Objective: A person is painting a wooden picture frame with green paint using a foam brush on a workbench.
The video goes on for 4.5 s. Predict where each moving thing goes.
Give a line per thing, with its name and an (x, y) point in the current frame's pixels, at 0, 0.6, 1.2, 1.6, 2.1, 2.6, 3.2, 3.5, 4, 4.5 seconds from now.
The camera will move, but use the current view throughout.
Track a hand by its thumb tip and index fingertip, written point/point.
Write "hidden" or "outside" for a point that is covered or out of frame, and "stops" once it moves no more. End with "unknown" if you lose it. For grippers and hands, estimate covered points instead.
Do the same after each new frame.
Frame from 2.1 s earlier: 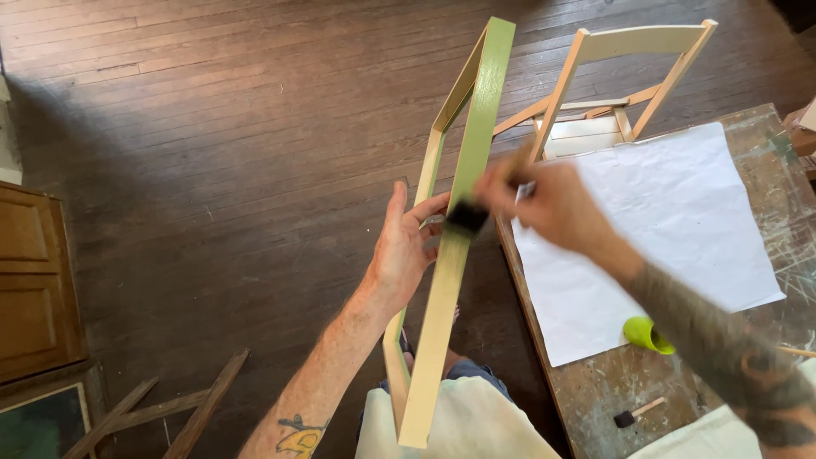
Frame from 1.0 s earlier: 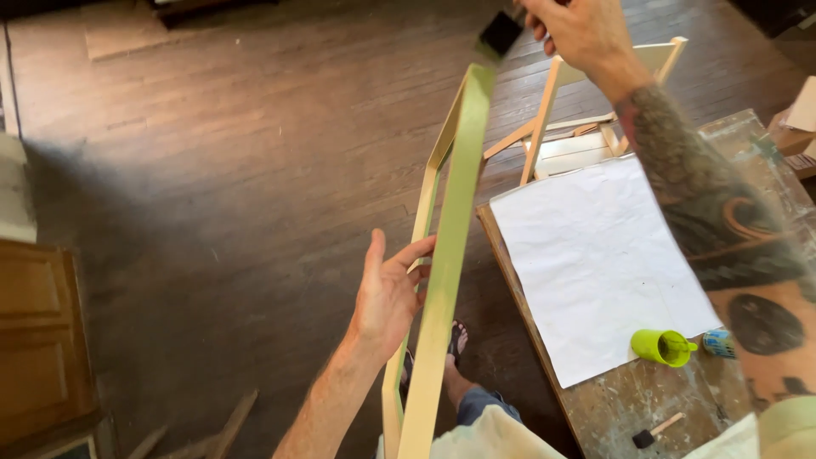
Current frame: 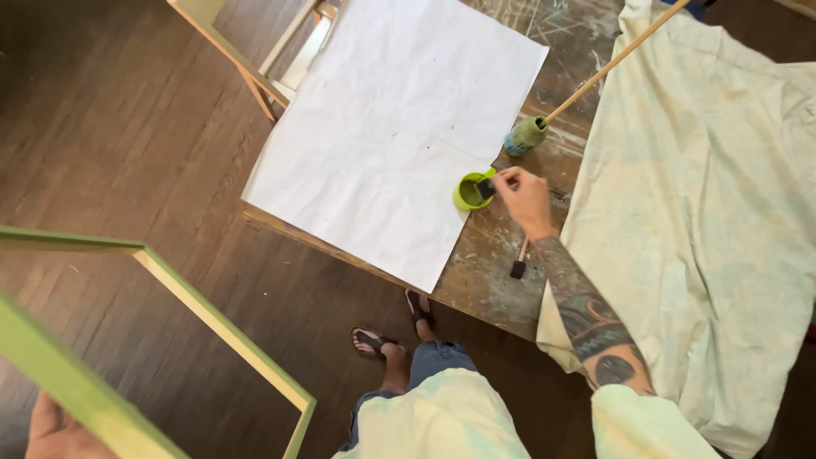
green wooden picture frame: (140, 363) (177, 329) (145, 327) (158, 302) (120, 325) (105, 352) (99, 367) (93, 372) (80, 376) (84, 359)
large black foam brush with wooden handle: (500, 182) (480, 187) (515, 181) (307, 236) (131, 302) (93, 266) (22, 286) outside (90, 403) (128, 394)
left hand: (17, 414)/(85, 369) (47, 388)/(85, 350) (24, 404)/(92, 342) (51, 351)/(101, 280) outside/(50, 266) outside/(41, 289) outside/(34, 304) outside/(33, 310) outside/(7, 314) outside/(1, 298)
right hand: (493, 178)/(497, 184) (474, 182)/(476, 185) (519, 166)/(513, 175) (292, 222)/(297, 234) (108, 304)/(126, 297) (70, 273)/(75, 272) (5, 314)/(35, 304) outside/(8, 287) (74, 412)/(62, 399) (133, 408)/(99, 397)

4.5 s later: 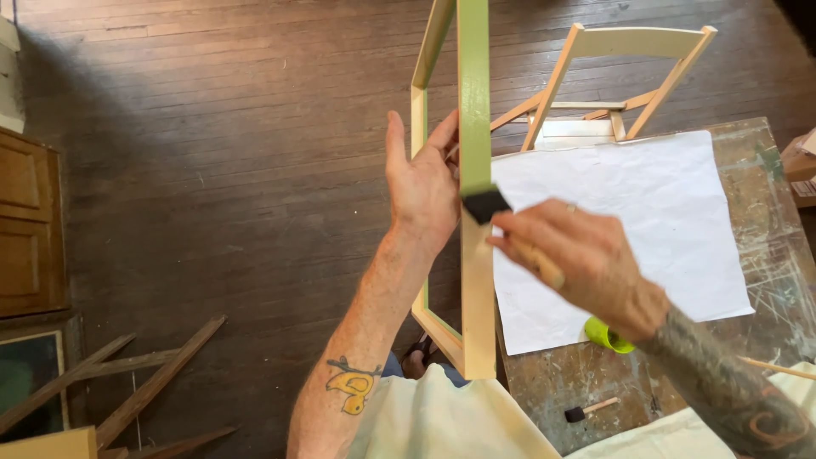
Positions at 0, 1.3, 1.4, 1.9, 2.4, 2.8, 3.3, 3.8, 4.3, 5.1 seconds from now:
green wooden picture frame: (459, 179) (452, 160) (456, 160) (453, 157) (449, 149) (444, 149) (444, 148) (446, 146) (447, 144) (442, 139)
large black foam brush with wooden handle: (513, 237) (524, 328) (517, 247) (524, 362) (503, 284) (513, 329) (550, 286) (528, 292) (541, 281) (539, 363)
left hand: (390, 115)/(474, 104) (374, 93)/(468, 81) (377, 92)/(469, 83) (376, 88)/(466, 81) (367, 82)/(462, 72) (360, 79)/(454, 69) (356, 77)/(450, 65) (355, 74)/(449, 62) (352, 75)/(447, 62) (343, 65)/(439, 54)
right hand: (495, 244)/(498, 220) (509, 331)/(516, 330) (502, 253)/(505, 260) (498, 357)/(509, 344) (486, 292)/(482, 276) (494, 346)/(494, 315) (529, 298)/(519, 292) (512, 302)/(502, 291) (528, 289)/(519, 284) (512, 357)/(515, 333)

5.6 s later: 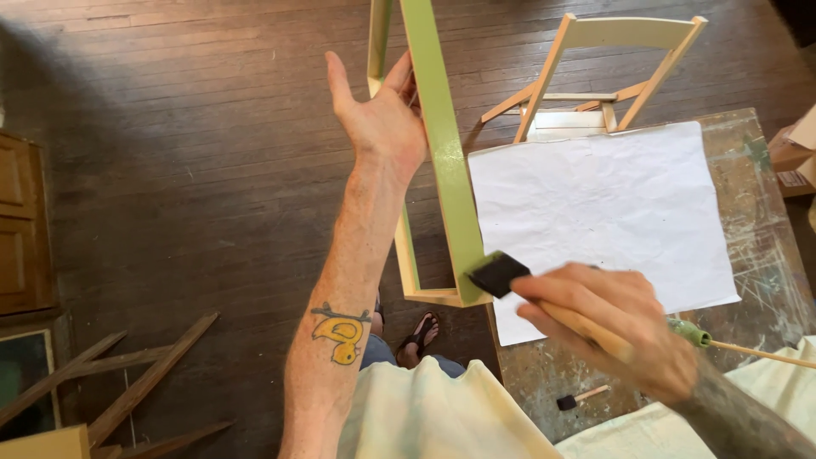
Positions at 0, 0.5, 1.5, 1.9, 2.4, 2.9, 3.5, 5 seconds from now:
green wooden picture frame: (428, 130) (427, 131) (426, 132) (426, 135) (427, 138) (427, 149) (431, 159) (403, 157)
large black foam brush with wooden handle: (548, 307) (569, 338) (532, 344) (537, 396) (526, 326) (516, 267) (511, 100) hidden
left hand: (327, 57)/(424, 44) (322, 58)/(419, 43) (321, 60)/(420, 42) (321, 61)/(419, 45) (323, 59)/(420, 46) (344, 68)/(437, 61) (354, 79)/(446, 77) (318, 109)/(404, 125)
right hand: (525, 319)/(524, 297) (536, 336)/(535, 314) (513, 349)/(514, 322) (511, 392)/(518, 361) (507, 347)/(504, 313) (498, 274)/(496, 283) (488, 121)/(487, 136) unknown

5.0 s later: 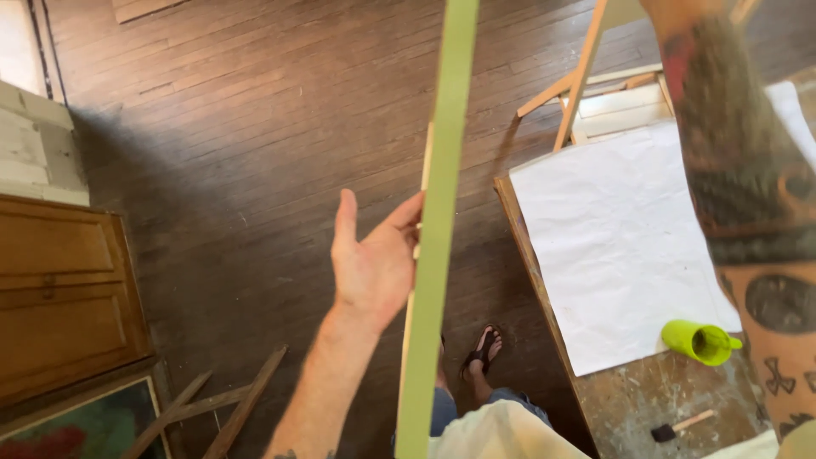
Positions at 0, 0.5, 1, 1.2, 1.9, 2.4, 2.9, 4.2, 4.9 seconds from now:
green wooden picture frame: (436, 229) (470, 230) (611, 285) (735, 322) (587, 258) (601, 221) (650, 182) (675, 188) (647, 178)
large black foam brush with wooden handle: hidden outside (636, 338) (595, 301) (555, 262) (601, 249) (674, 261) (692, 257) (658, 239)
left hand: (341, 198)/(432, 194) (331, 184)/(395, 197) (420, 165)/(461, 191) (541, 175)/(528, 190) (768, 178)/(707, 216) (752, 90)/(727, 168) (689, 12)/(689, 97) (674, 70)/(676, 116) (612, 72)/(612, 118)

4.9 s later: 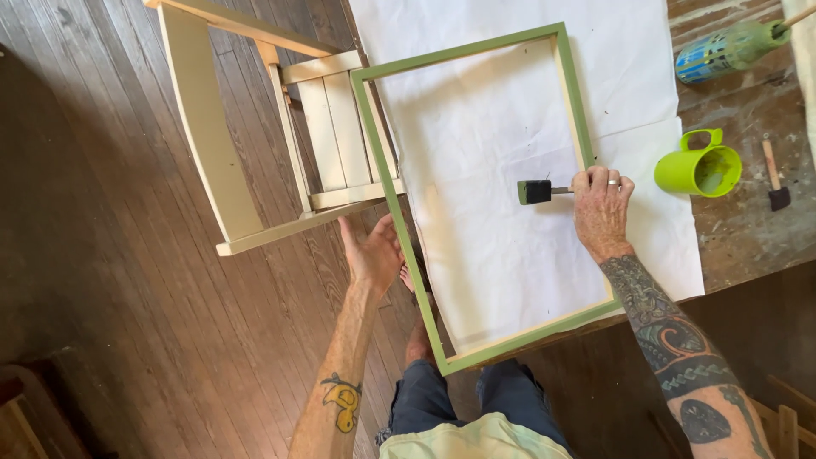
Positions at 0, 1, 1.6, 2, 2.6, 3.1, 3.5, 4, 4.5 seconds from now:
green wooden picture frame: (485, 194) (483, 193) (488, 193) (495, 179) stops
large black foam brush with wooden handle: (567, 190) (608, 287) (594, 330) (630, 314) (549, 279) (431, 308) (422, 170) (416, 132) (414, 113)
left hand: (337, 226)/(394, 218) (341, 221)/(383, 215) (347, 234)/(387, 224) (373, 318)/(371, 315) (459, 429)/(462, 424) (468, 448)/(470, 442) (454, 445)/(457, 438) (439, 441)/(443, 435) (423, 435)/(428, 431)
right hand: (582, 185)/(582, 191) (575, 292)/(600, 287) (572, 327)/(590, 339) (613, 324)/(619, 324) (552, 281)/(571, 283) (429, 299)/(431, 301) (418, 166)/(425, 174) (413, 129)/(418, 137) (411, 109)/(416, 117)

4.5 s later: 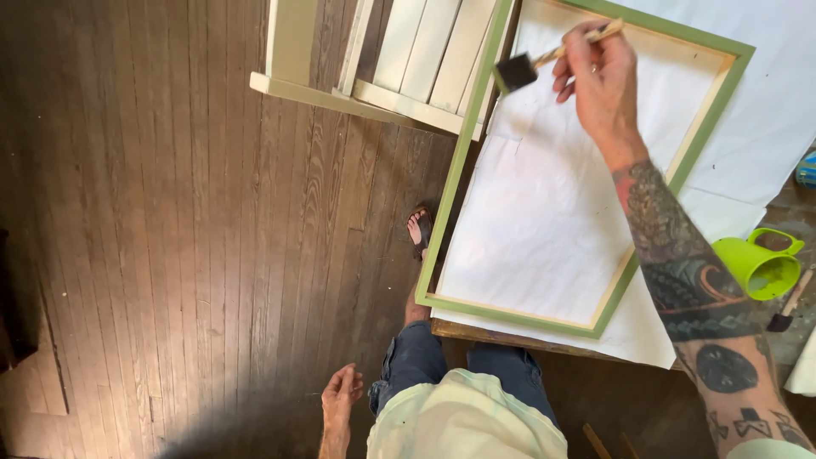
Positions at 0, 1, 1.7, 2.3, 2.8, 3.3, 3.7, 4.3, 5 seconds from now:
large black foam brush with wooden handle: (557, 54) (561, 257) outside (808, 113) (797, 136) outside outside (770, 168) (737, 261)
left hand: (350, 367)/(355, 366) (347, 350)/(350, 350) (403, 393)/(402, 394) (413, 408)/(413, 409) (416, 414)/(415, 413) (416, 416)/(414, 415) (418, 419)/(417, 417) (424, 423)/(422, 420) (443, 429)/(439, 426)
right hand: (559, 46)/(554, 59) (579, 258)/(564, 255) outside (801, 117)/(802, 109) (791, 143)/(791, 129) (809, 105)/(806, 119) (809, 102)/(803, 114) (766, 178)/(757, 170) (729, 271)/(738, 286)

